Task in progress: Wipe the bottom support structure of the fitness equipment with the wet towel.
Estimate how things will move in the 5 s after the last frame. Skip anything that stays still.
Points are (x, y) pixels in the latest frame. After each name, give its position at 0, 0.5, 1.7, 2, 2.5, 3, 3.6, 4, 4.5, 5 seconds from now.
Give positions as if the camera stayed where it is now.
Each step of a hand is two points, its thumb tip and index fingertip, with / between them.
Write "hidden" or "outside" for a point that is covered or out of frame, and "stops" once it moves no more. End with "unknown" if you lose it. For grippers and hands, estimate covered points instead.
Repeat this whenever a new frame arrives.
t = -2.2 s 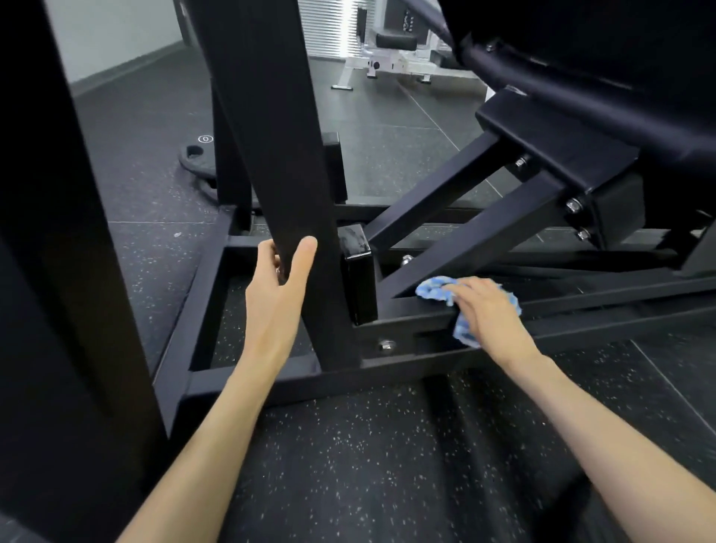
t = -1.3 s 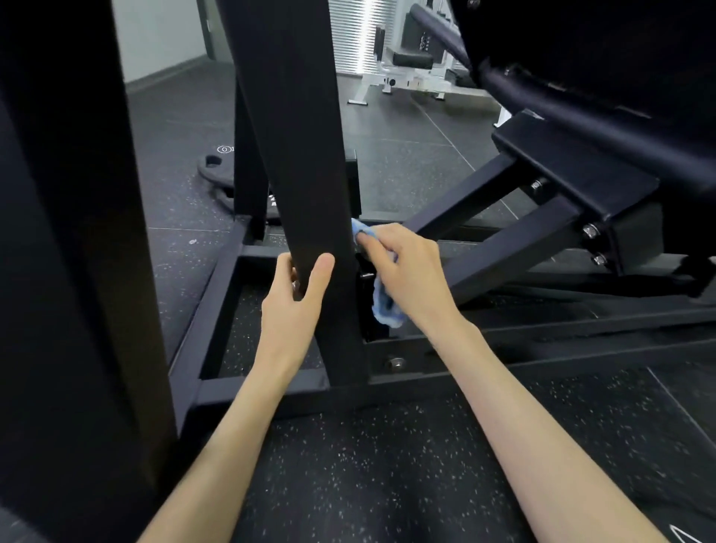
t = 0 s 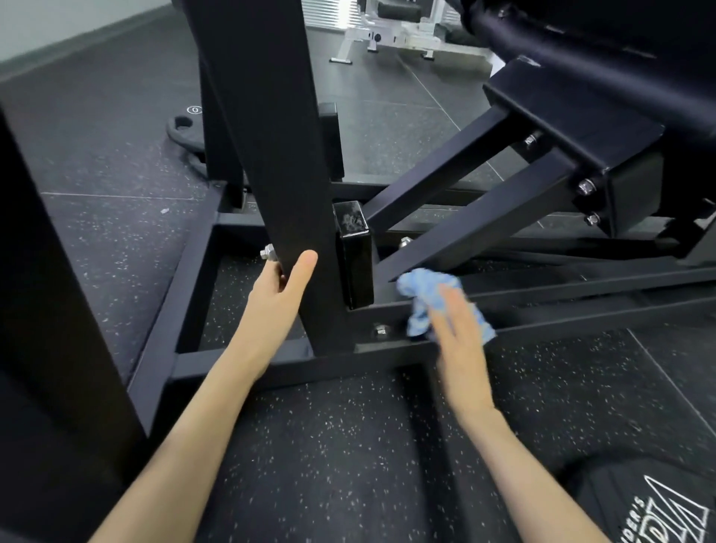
blue and white striped towel: (436, 305) (434, 347) (434, 389) (388, 344) (377, 350) (361, 367) (442, 368) (421, 365) (454, 357) (474, 351)
left hand: (312, 251)/(313, 246) (313, 255)/(308, 244) (314, 254)/(302, 236) (315, 253)/(301, 234) (319, 254)/(305, 237) (325, 259)/(315, 257) (323, 258)/(311, 244) (323, 256)/(313, 255) (319, 256)/(306, 244) (320, 256)/(309, 247)
right hand: (427, 320)/(414, 297) (416, 368)/(414, 331) (456, 396)/(444, 380) (393, 328)/(413, 319) (380, 357)/(380, 338) (335, 386)/(327, 388) (426, 383)/(415, 379) (386, 379)/(381, 382) (467, 349)/(477, 355) (492, 347)/(503, 347)

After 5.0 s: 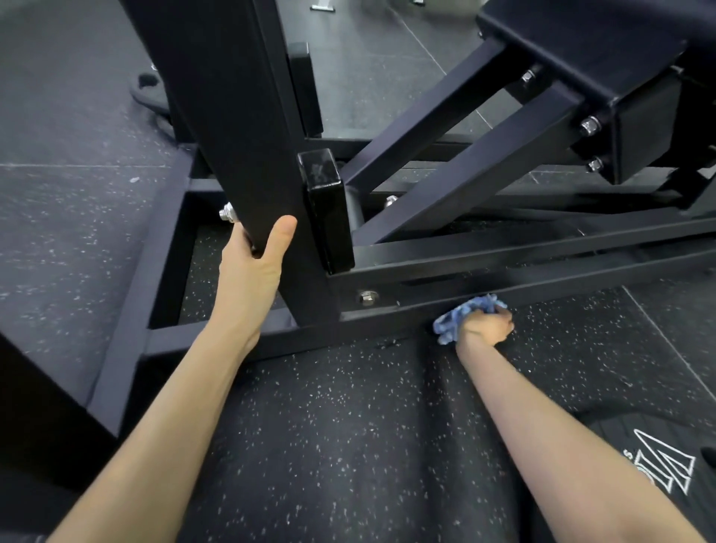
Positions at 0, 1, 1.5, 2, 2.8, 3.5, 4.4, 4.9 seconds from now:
blue and white striped towel: (465, 315) (362, 340) (282, 345) (260, 314) (182, 330) (268, 357) (275, 214) (302, 179)
left hand: (289, 214)/(278, 206) (294, 280)/(258, 256) (298, 355)/(273, 332) (236, 353)/(249, 326) (193, 345)/(178, 341) (264, 350)/(251, 354) (285, 211)/(272, 241) (315, 231)/(296, 180)
right hand: (485, 310)/(495, 309) (378, 328)/(386, 323) (298, 352)/(276, 344) (322, 334)/(300, 326) (355, 354)/(332, 343) (376, 355)/(355, 343) (415, 352)/(385, 344) (317, 240)/(315, 212)

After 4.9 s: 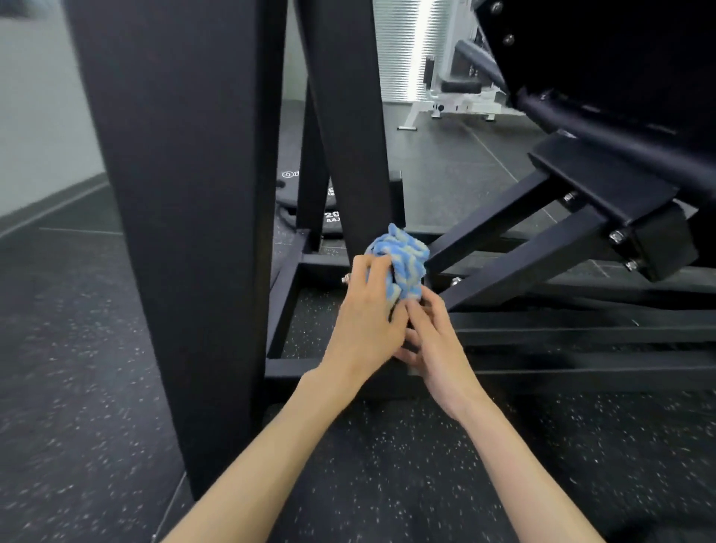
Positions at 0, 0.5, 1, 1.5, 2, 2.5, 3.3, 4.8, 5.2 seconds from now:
blue and white striped towel: (399, 262) (340, 149) (333, 20) outside outside outside outside (191, 128) (209, 283)
left hand: (403, 294)/(396, 262) (361, 229)/(400, 190) outside outside outside outside outside outside/(16, 28) outside/(43, 106)
right hand: (405, 299)/(404, 282) (360, 180)/(361, 123) (329, 55)/outside outside unknown

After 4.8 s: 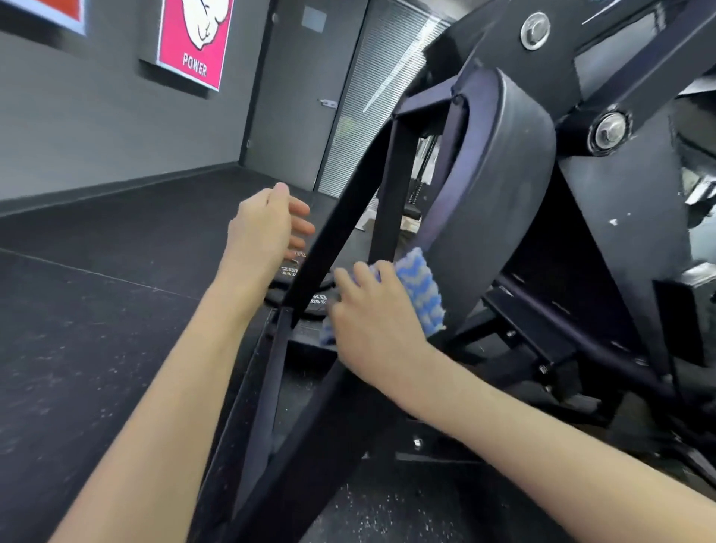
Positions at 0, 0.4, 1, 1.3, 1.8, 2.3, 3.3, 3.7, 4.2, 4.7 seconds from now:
blue and white striped towel: (407, 296) (348, 375) outside outside outside (324, 482) (317, 531) outside outside outside
left hand: (277, 188)/(307, 210) (262, 203)/(300, 250) (324, 288)/(340, 336) (331, 291)/(346, 337) (363, 295)/(382, 330) (376, 291)/(356, 333) (294, 399)/(334, 409) (291, 403)/(329, 419) (290, 401)/(326, 417) (289, 400)/(322, 419)
right hand: (353, 333)/(357, 340) (302, 402)/(307, 408) outside outside outside (280, 504)/(265, 493) (339, 486)/(318, 477) outside/(272, 531) outside outside

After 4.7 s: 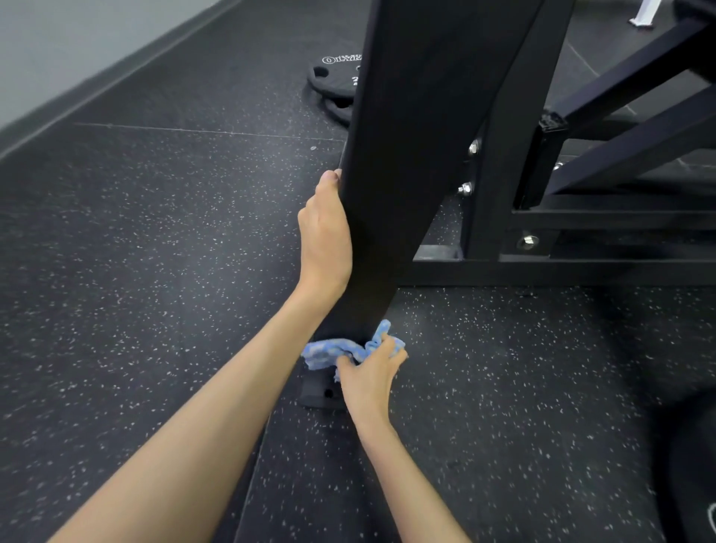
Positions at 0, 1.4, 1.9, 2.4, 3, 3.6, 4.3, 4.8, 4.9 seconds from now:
blue and white striped towel: (351, 350) (392, 271) (365, 253) (349, 260) (331, 337) hidden hidden hidden hidden
left hand: (325, 176)/(367, 191) (296, 145)/(327, 172) (282, 148)/(298, 153) (282, 120)/(300, 118) (277, 146)/(298, 144) outside unknown
right hand: (341, 357)/(370, 335) (384, 293)/(362, 265) (368, 263)/(329, 241) (353, 277)/(317, 258) (352, 358)/(324, 352) unknown

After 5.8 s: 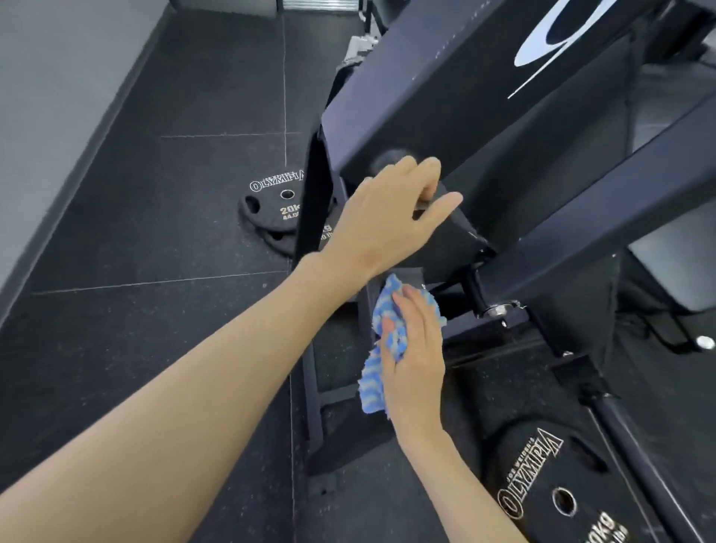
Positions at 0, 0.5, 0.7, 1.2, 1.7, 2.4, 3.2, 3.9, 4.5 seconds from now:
blue and white striped towel: (389, 341) (408, 331) (409, 332) (537, 264) outside outside outside hidden hidden
left hand: (454, 193)/(422, 207) (438, 187)/(422, 192) (435, 194)/(422, 192) (456, 187)/(447, 202) outside unknown
right hand: (387, 319)/(394, 291) (436, 284)/(430, 314) (431, 281)/(419, 292) (498, 281)/(498, 262) outside outside outside unknown

